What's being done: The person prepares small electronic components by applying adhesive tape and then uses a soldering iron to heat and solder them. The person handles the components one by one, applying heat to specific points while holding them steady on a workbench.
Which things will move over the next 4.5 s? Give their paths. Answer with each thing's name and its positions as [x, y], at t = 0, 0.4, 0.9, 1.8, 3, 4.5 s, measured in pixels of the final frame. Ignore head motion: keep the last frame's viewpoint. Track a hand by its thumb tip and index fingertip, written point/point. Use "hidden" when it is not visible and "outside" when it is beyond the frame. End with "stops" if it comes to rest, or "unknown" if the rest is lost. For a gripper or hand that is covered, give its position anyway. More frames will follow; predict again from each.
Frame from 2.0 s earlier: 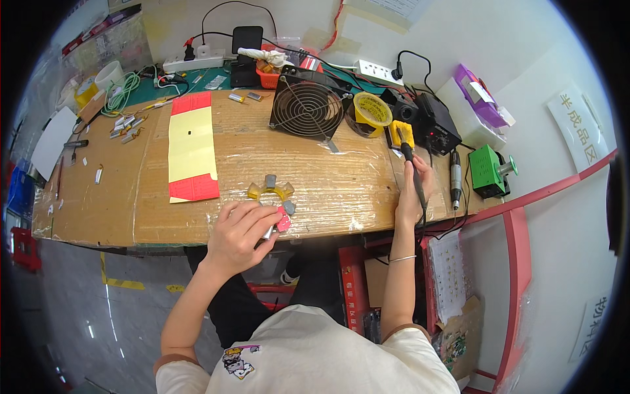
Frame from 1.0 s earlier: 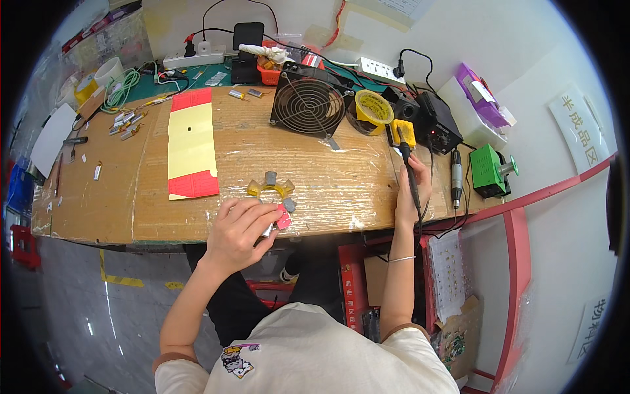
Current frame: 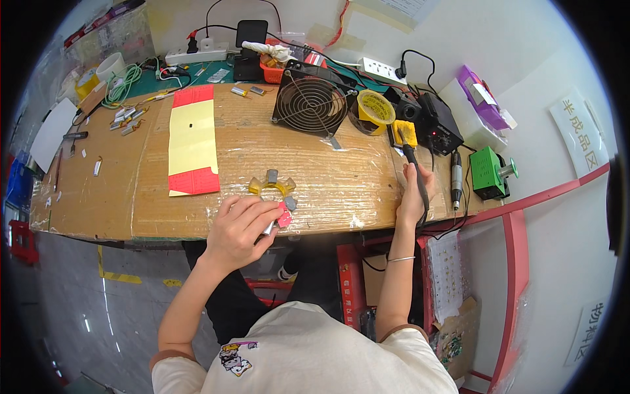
black soldering iron: [413, 167] [414, 167] [410, 169] [401, 171] [420, 160] [402, 171]
right hand: [412, 165]/[414, 167] [412, 166]/[415, 169] [403, 170]/[409, 169] [395, 178]/[401, 173] [421, 158]/[423, 164] [400, 176]/[404, 175]

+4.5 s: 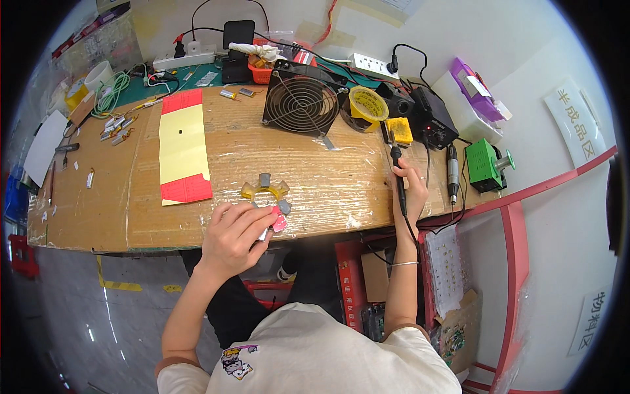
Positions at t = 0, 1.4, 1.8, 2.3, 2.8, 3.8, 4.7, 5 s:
black soldering iron: [398, 167] [410, 161] [405, 169] [417, 164] [404, 164] [410, 162] [406, 175] [437, 178]
right hand: [395, 173]/[399, 171] [409, 161]/[414, 166] [402, 171]/[409, 174] [414, 167]/[419, 168] [402, 164]/[408, 157] [409, 162]/[414, 163] [406, 177]/[412, 171] [445, 188]/[442, 196]

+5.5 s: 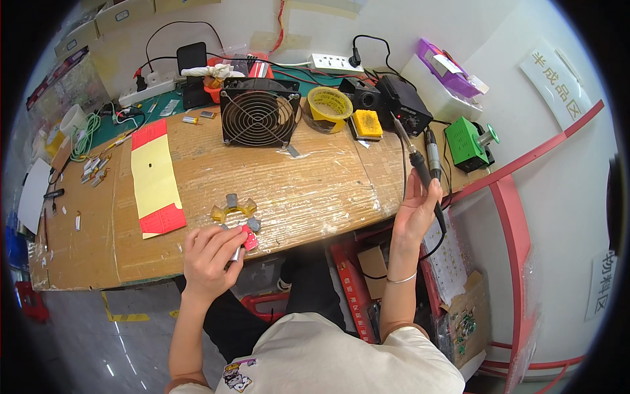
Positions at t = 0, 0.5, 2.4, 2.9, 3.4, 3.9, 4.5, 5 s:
black soldering iron: [420, 166] [377, 159] [382, 172] [372, 160] [375, 169] [374, 160] [410, 169] [423, 184]
right hand: [435, 179]/[429, 189] [376, 159]/[382, 162] [381, 175]/[387, 168] [371, 165]/[374, 155] [375, 175]/[379, 167] [373, 164]/[376, 155] [426, 176]/[426, 183] [443, 200]/[436, 191]

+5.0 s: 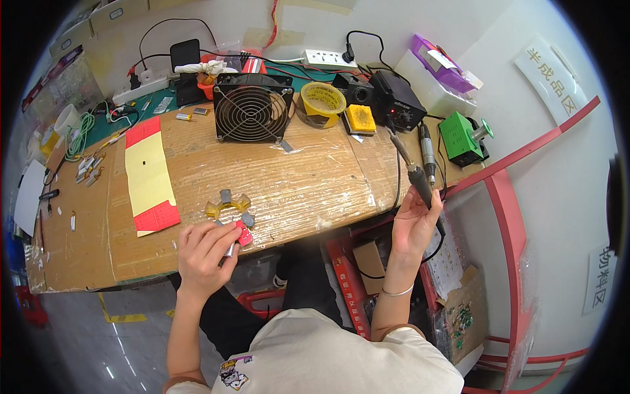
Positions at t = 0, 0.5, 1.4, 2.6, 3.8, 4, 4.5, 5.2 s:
black soldering iron: [417, 177] [390, 150] [415, 170] [413, 173] [301, 203] [291, 185] [293, 192] [286, 197]
yellow card with red taped ends: [150, 177] [150, 177] [150, 177] [150, 177] [156, 198] [157, 202] stops
thin solder wire: hidden hidden hidden hidden [128, 192] [133, 167] [144, 171] [140, 187]
left hand: [233, 245]/[237, 230] [233, 245]/[237, 231] [255, 243]/[249, 224] [147, 103]/[144, 100] [127, 214]/[120, 202] [139, 170]/[135, 155] [172, 171]/[173, 151] [194, 177]/[191, 175]
right hand: [438, 194]/[431, 185] [392, 148]/[393, 151] [413, 158]/[416, 159] [430, 197]/[426, 188] [315, 217]/[333, 217] [307, 193]/[318, 200] [310, 200]/[320, 206] [303, 207]/[316, 208]

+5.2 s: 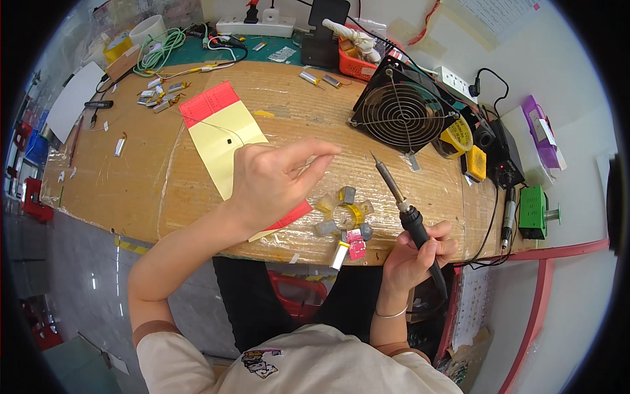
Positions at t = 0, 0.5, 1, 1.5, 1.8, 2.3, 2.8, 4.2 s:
black soldering iron: [412, 223] [411, 223] [407, 221] [406, 221] [406, 220] [406, 220] [417, 211] [415, 213]
right hand: [431, 243]/[434, 244] [429, 243]/[432, 245] [425, 241]/[430, 244] [425, 238]/[429, 243] [424, 238]/[429, 243] [425, 238]/[429, 242] [442, 222]/[436, 231] [438, 223]/[436, 232]

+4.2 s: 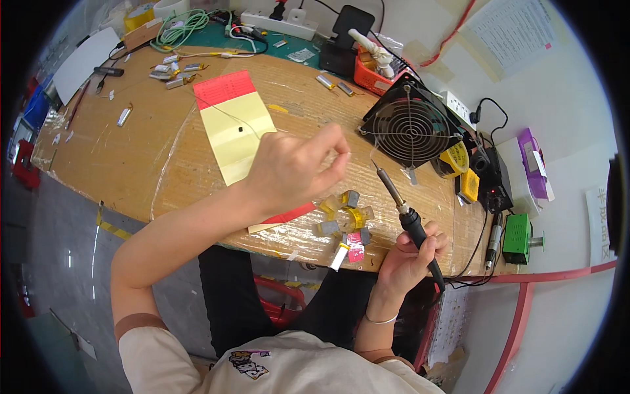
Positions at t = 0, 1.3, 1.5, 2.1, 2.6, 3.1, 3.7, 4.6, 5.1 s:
black soldering iron: [411, 224] [460, 226] [463, 227] [459, 230] [486, 250] [485, 240] [458, 230] [460, 226] [476, 224]
thin solder wire: [257, 136] [251, 124] stops
left hand: [337, 155]/[331, 153] [303, 135]/[298, 135] [304, 135]/[298, 135] [305, 136]/[299, 137] [303, 136]/[297, 135] [302, 137]/[297, 136] [305, 139]/[300, 138] stops
right hand: [433, 235]/[429, 244] [457, 223]/[461, 222] [460, 223]/[465, 224] [457, 230]/[462, 236] [494, 265]/[487, 266] [491, 247]/[487, 250] [455, 230]/[460, 234] [454, 235]/[454, 233] [475, 221]/[476, 226]

